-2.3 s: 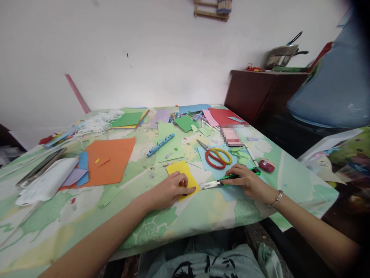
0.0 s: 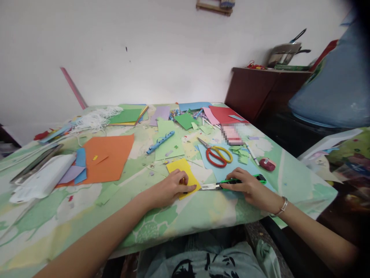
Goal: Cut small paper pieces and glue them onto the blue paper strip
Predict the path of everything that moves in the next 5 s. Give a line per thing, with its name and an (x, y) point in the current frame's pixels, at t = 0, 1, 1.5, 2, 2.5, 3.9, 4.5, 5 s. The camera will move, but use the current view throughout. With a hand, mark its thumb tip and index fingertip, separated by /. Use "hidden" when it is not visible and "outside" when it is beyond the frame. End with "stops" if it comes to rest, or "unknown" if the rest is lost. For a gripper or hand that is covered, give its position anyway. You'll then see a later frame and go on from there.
green and black utility knife: (232, 183) (231, 184) (229, 184) (228, 183) (229, 188) (226, 192) stops
left hand: (188, 190)/(198, 191) (185, 191)/(194, 194) (182, 192)/(192, 194) (183, 192)/(190, 195) (183, 192)/(192, 196) (182, 192)/(189, 194) (179, 194)/(183, 197) (178, 194)/(182, 197)
right hand: (243, 187)/(219, 186) (242, 190)/(217, 187) (242, 191)/(215, 188) (241, 191)/(214, 188) (243, 198)/(214, 190) (240, 201)/(211, 196) (239, 202)/(211, 193) (237, 203)/(208, 196)

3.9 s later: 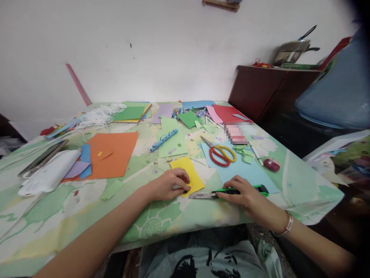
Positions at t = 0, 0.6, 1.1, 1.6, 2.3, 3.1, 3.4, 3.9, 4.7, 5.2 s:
green and black utility knife: (230, 192) (230, 191) (229, 193) (228, 194) (227, 198) (220, 161) (215, 171) (218, 171) stops
small yellow paper strip: hidden hidden hidden hidden hidden (192, 188) (192, 188) (191, 162) (191, 152) (192, 152)
left hand: (186, 190)/(193, 192) (183, 191)/(187, 194) (182, 192)/(186, 195) (183, 192)/(185, 195) (182, 191)/(185, 195) (193, 190)/(193, 190) (193, 189)/(197, 185) (193, 165)/(193, 168) (190, 157)/(192, 152) (192, 157)/(192, 154)
right hand: (244, 200)/(215, 194) (243, 201)/(215, 192) (241, 203)/(212, 195) (241, 205)/(210, 195) (240, 207)/(210, 197) (226, 169)/(219, 147) (207, 163)/(205, 149) (200, 148)/(195, 148) (195, 154)/(194, 153) (195, 154)/(196, 155)

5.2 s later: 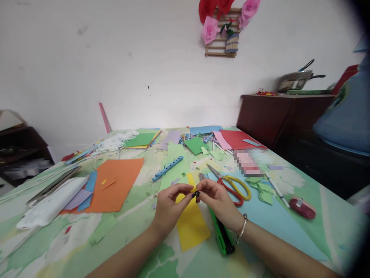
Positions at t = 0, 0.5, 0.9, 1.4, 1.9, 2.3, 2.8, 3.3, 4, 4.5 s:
scissors with red and yellow handles: (228, 185) (228, 185) (228, 185) (228, 185) (228, 185) (228, 185) (226, 185) (226, 177) (212, 201) (212, 203)
small yellow paper strip: (194, 188) (193, 185) (191, 186) (191, 187) (192, 185) (195, 187) (185, 183) (190, 179) (175, 169) (183, 173)
left hand: (193, 194)/(193, 190) (193, 192)/(186, 181) (193, 197)/(188, 183) (189, 199)/(186, 187) (195, 193)/(193, 196) (197, 196)/(195, 200) (191, 192)/(181, 194) (186, 184)/(183, 184) (174, 174)/(174, 174) (180, 178)/(180, 179)
right hand: (196, 192)/(198, 192) (197, 193)/(200, 187) (197, 195)/(197, 189) (197, 194)/(199, 188) (199, 192)/(201, 187) (199, 197)/(198, 185) (229, 191)/(229, 181) (223, 180)/(225, 170) (201, 207)/(202, 200) (201, 208)/(200, 200)

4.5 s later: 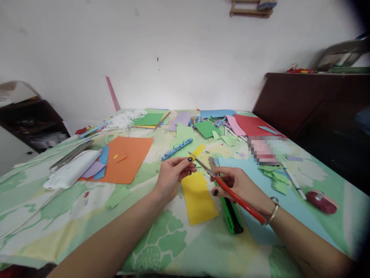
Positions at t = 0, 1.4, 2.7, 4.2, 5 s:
scissors with red and yellow handles: (224, 187) (222, 189) (217, 185) stops
small yellow paper strip: (195, 154) (195, 154) (196, 163) (192, 164) (191, 163)
left hand: (192, 159)/(192, 160) (192, 160)/(192, 160) (197, 163)/(190, 158) (194, 165)/(188, 158) (193, 167)/(187, 152)
right hand: (213, 190)/(211, 182) (209, 191)/(208, 181) (208, 188)/(210, 172) stops

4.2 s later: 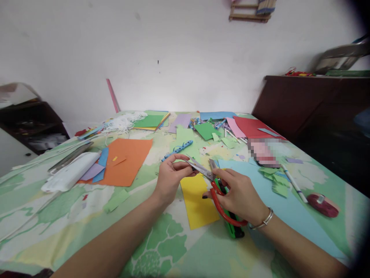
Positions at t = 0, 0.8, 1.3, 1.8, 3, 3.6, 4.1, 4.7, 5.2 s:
left hand: (194, 168)/(188, 160) (193, 170)/(188, 154) (192, 169)/(188, 154) (194, 164)/(193, 162) (197, 166)/(197, 165) (197, 167)/(197, 165) (196, 167)/(196, 166) (194, 166)/(194, 165) (194, 167)/(192, 164)

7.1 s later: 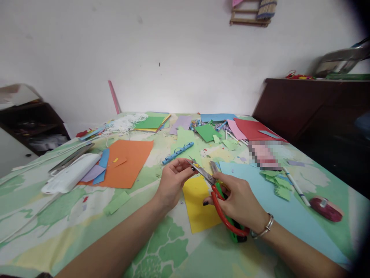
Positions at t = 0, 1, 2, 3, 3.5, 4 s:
right hand: (209, 196)/(211, 181) (209, 197)/(210, 183) (208, 197)/(210, 183) (210, 200)/(208, 188) stops

